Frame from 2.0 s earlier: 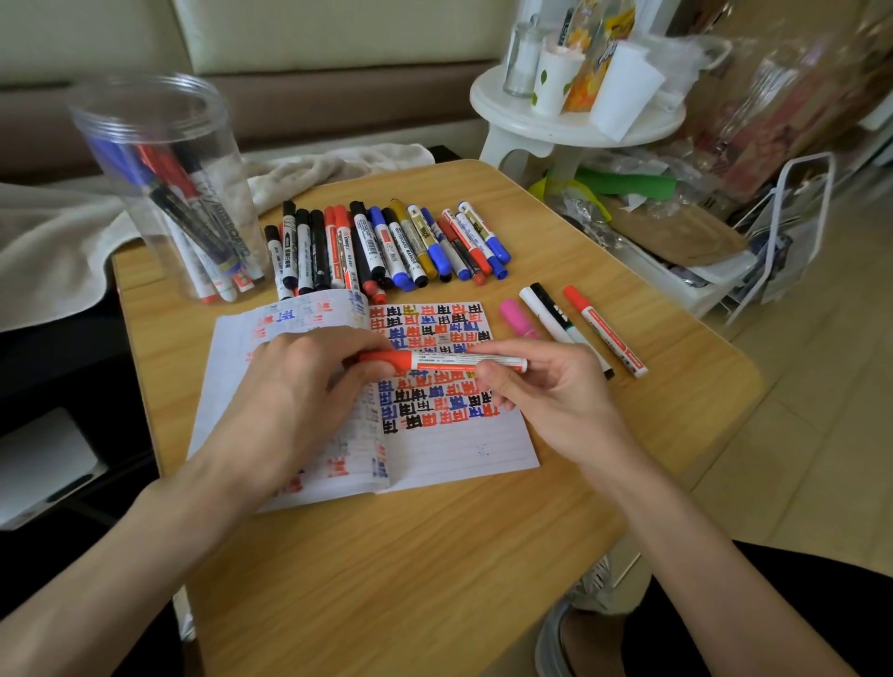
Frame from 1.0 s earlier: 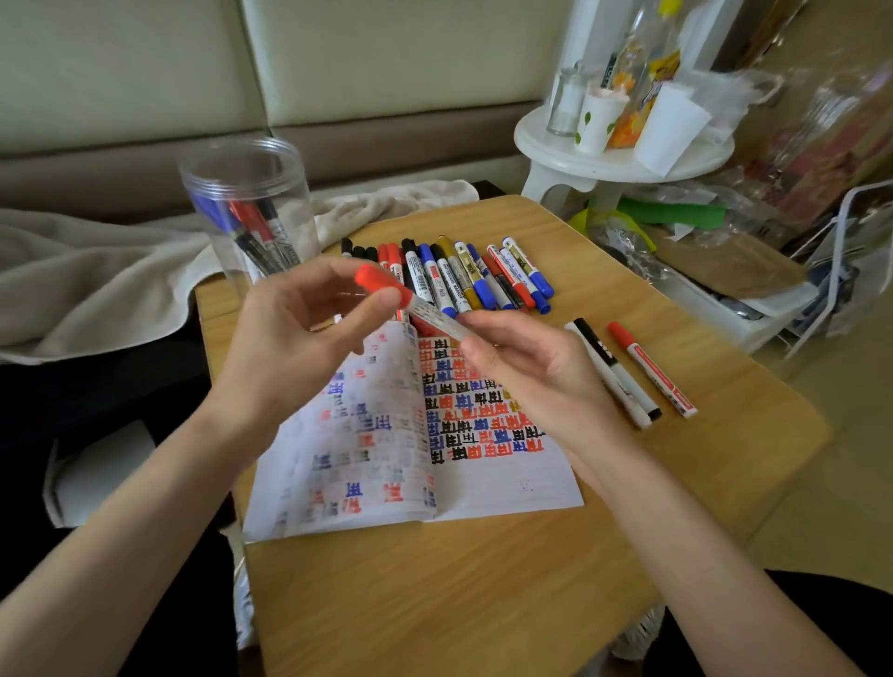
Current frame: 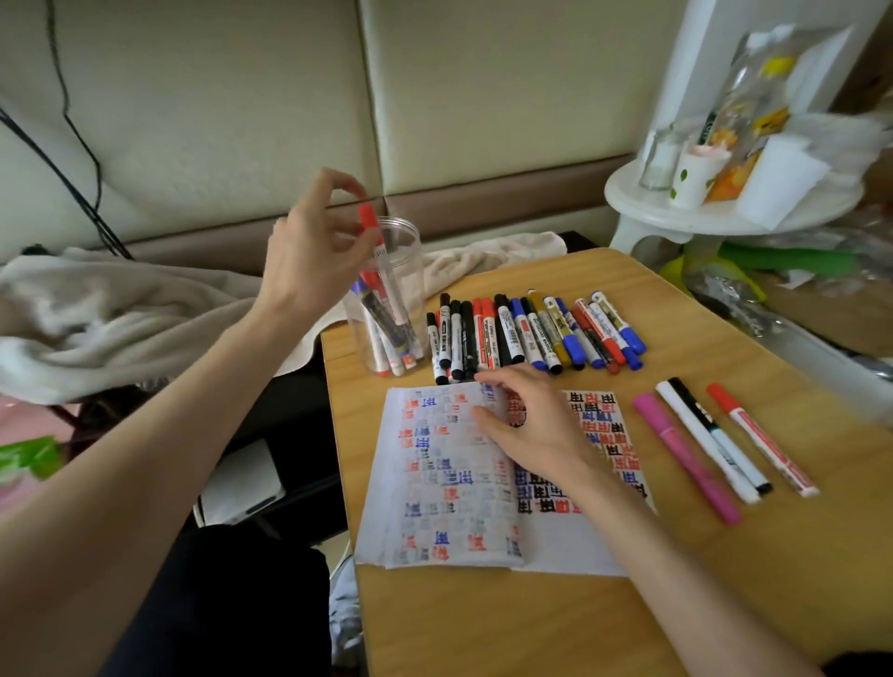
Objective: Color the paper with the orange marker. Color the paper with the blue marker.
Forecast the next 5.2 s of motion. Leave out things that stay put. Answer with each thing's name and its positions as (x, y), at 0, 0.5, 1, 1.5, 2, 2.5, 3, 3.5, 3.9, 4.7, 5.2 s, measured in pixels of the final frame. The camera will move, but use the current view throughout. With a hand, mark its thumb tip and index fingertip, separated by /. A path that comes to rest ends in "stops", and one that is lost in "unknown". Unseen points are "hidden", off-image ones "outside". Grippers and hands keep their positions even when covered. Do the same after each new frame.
white marker with orange cap: (384, 265) (399, 321) stops
blue marker with gold label: (618, 322) (618, 322) (618, 322) (618, 322) (630, 323) (570, 370) (638, 436) (658, 461) (654, 455) (768, 435) (722, 480)
blue marker cap: (633, 341) (633, 341) (633, 341) (633, 341) (648, 334) (598, 406) (580, 457) (609, 481) (601, 466) (575, 448) (542, 456)
left hand: (377, 230)/(362, 195) (384, 244)/(383, 266) (534, 392)/(559, 368) (534, 373)/(551, 358) (533, 372)/(551, 363) (581, 392)/(590, 405) (616, 466)/(610, 440) (614, 462)/(589, 505) (624, 476)/(604, 496) (577, 447)/(562, 478) (569, 464)/(564, 454)
right hand: (474, 412)/(475, 374) (474, 409)/(476, 376) (536, 384)/(533, 362) (629, 335)/(642, 323) (645, 334)/(656, 339) (596, 424)/(601, 410) (623, 434)/(615, 437) (646, 459)/(632, 461) (646, 452)/(623, 456) (739, 429)/(713, 440) (666, 477)/(667, 481)

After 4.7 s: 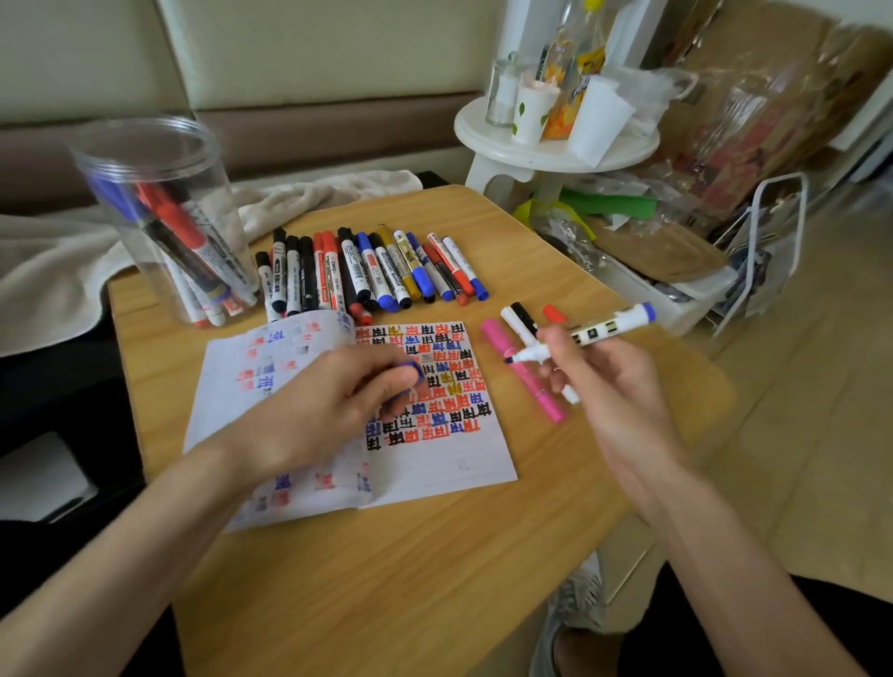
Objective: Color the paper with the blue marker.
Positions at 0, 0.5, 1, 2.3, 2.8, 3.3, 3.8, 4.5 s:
blue marker with gold label: (582, 335) (549, 385) (546, 388) (543, 385) (542, 387) (540, 387) (552, 384) (542, 388)
blue marker cap: (413, 371) (382, 387) (376, 393) stops
left hand: (414, 369)/(404, 405) (409, 389)/(409, 381) (408, 394)/(403, 389) stops
right hand: (559, 333)/(541, 348) (504, 390)/(505, 393) (505, 394)/(506, 402) (500, 393)/(507, 402) (500, 396)/(507, 407) (497, 400)/(501, 407) (511, 394)/(516, 400) (499, 398)/(499, 406)

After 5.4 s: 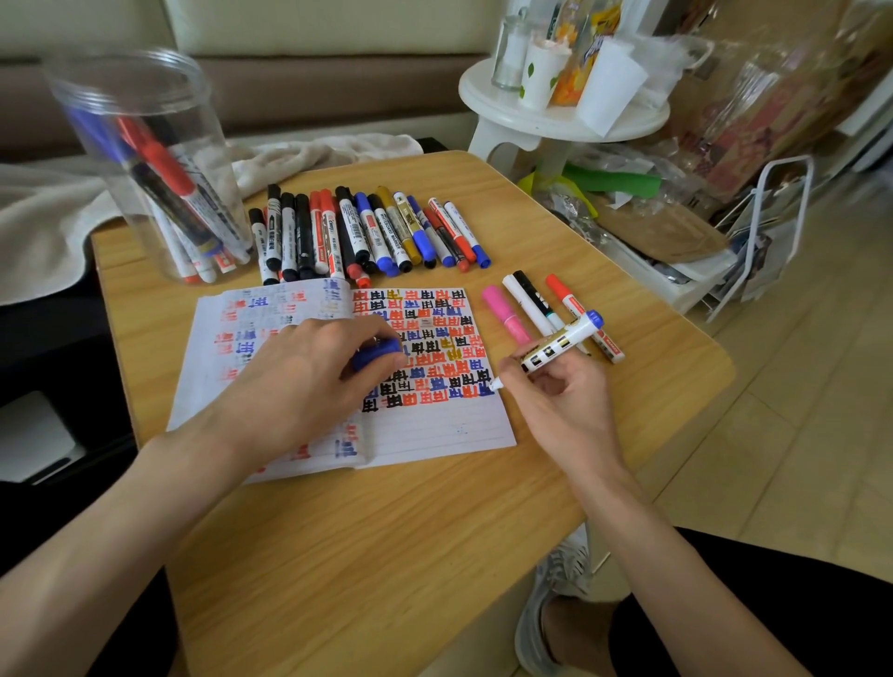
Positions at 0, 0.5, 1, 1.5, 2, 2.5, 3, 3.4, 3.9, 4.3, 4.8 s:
blue marker with gold label: (548, 352) (552, 349) (555, 338) (493, 333) (440, 339) (410, 338) (378, 317) (237, 197) outside outside (137, 101)
blue marker cap: (375, 353) (375, 352) (381, 343) (385, 348) (376, 345) (347, 339) (311, 319) (148, 140) outside outside (118, 46)
left hand: (406, 355)/(399, 348) (406, 352)/(400, 342) (400, 362)/(402, 326) (399, 370)/(407, 329) (395, 364)/(398, 332) (361, 342)/(366, 322) (330, 322)/(335, 310) (189, 161)/(188, 153) outside outside (98, 20)/outside
right hand: (504, 365)/(507, 376) (509, 359)/(512, 369) (507, 349)/(512, 333) (458, 342)/(456, 324) (455, 325)/(447, 316) (431, 335)/(428, 320) (394, 313)/(391, 298) (347, 271)/(351, 240) (297, 288)/(291, 261) stops

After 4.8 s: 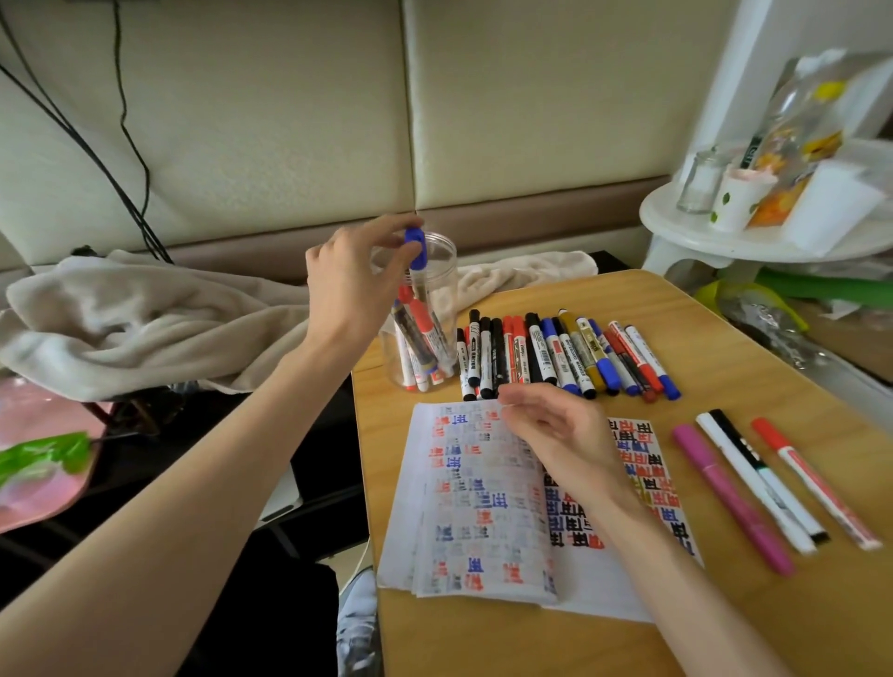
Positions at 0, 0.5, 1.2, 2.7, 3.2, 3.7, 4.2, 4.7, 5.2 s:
blue marker with gold label: (419, 281) (422, 330) hidden hidden hidden hidden hidden hidden hidden
blue marker cap: (416, 248) (409, 301) hidden hidden hidden hidden hidden hidden hidden
blue marker with blue lettering: (652, 362) (652, 362) (652, 362) (667, 464) (659, 467) (644, 472) (643, 474) (635, 473) (629, 456)
left hand: (410, 236)/(415, 216) (419, 277)/(435, 254) (524, 404)/(545, 387) (641, 489)/(641, 475) (618, 480)/(620, 501) (625, 505)/(606, 509) (608, 495)/(589, 508) (584, 487)/(585, 497) (581, 476)/(582, 482)
right hand: (505, 418)/(500, 391) (520, 411)/(517, 383) (668, 374)/(680, 360) (672, 463)/(657, 482) (659, 465)/(644, 482) (651, 470)/(634, 470) (633, 472)/(622, 479) (623, 472)/(608, 474) (619, 470)/(608, 443)

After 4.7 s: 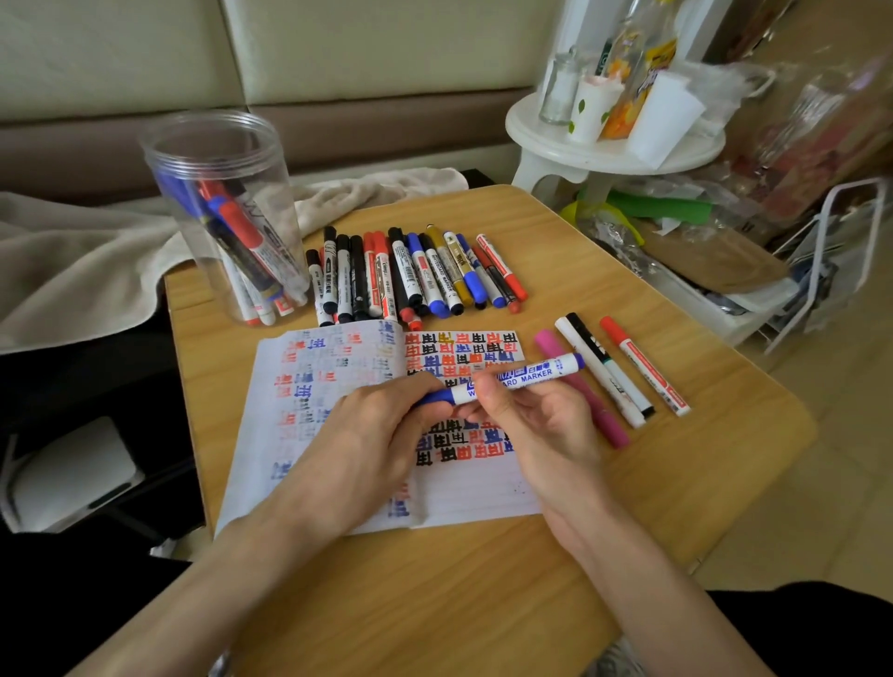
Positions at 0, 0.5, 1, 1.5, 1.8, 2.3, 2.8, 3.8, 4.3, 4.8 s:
blue marker with blue lettering: (502, 381) (496, 365) (496, 372) (491, 364) (492, 367) (493, 371) (504, 367) (503, 371) (499, 373) (496, 369)
left hand: (446, 401)/(449, 411) (443, 390)/(446, 396) (435, 390)/(438, 405) (447, 392)/(445, 382) (464, 413)/(444, 388) (454, 406)/(441, 394) (450, 390)/(446, 404) (438, 392)/(435, 415) (446, 395)/(443, 397) (452, 397)/(448, 395)
right hand: (484, 379)/(472, 384) (480, 377)/(471, 352) (481, 371)/(469, 371) (482, 364)/(470, 354) (483, 362)/(470, 367) (471, 375)/(463, 370) (478, 368)/(468, 371) (472, 376)/(463, 379) (477, 371)/(468, 375) (480, 365)/(470, 371)

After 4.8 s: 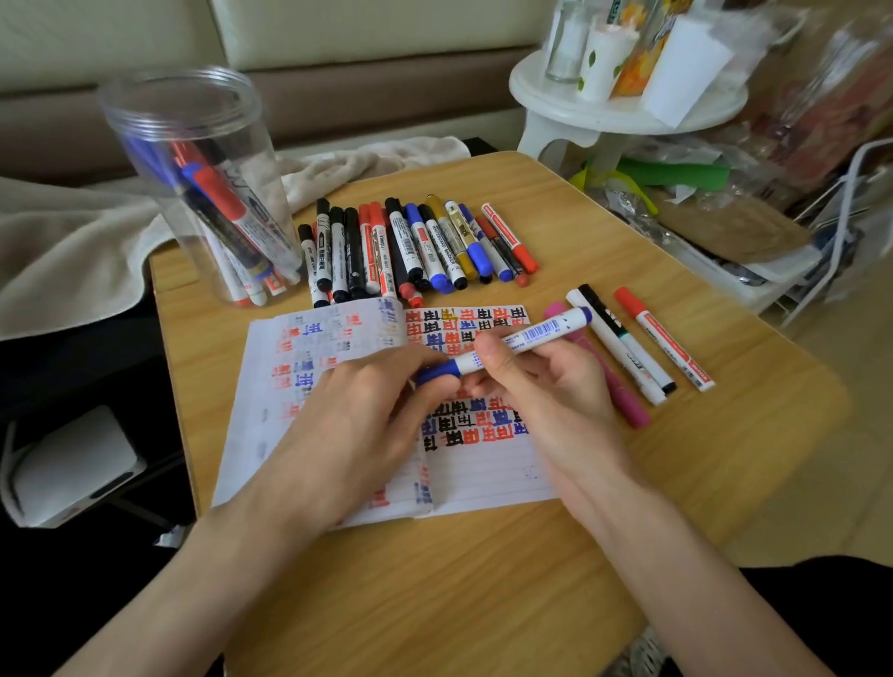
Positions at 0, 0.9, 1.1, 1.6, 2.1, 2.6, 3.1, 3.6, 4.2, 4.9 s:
left hand: (456, 377)/(452, 374) (443, 386)/(443, 374) (445, 375)/(441, 386) (441, 370)/(440, 390) (440, 368)/(435, 390) (446, 372)/(451, 394) (447, 373)/(435, 400) (445, 372)/(429, 411) (457, 381)/(446, 371) (445, 366)/(429, 408)
right hand: (486, 341)/(476, 348) (474, 335)/(470, 374) (482, 331)/(478, 378) (480, 336)/(468, 366) (476, 326)/(475, 382) (476, 330)/(474, 378) (470, 334)/(481, 403) (470, 338)/(481, 399) (470, 330)/(469, 384) (475, 332)/(466, 377)

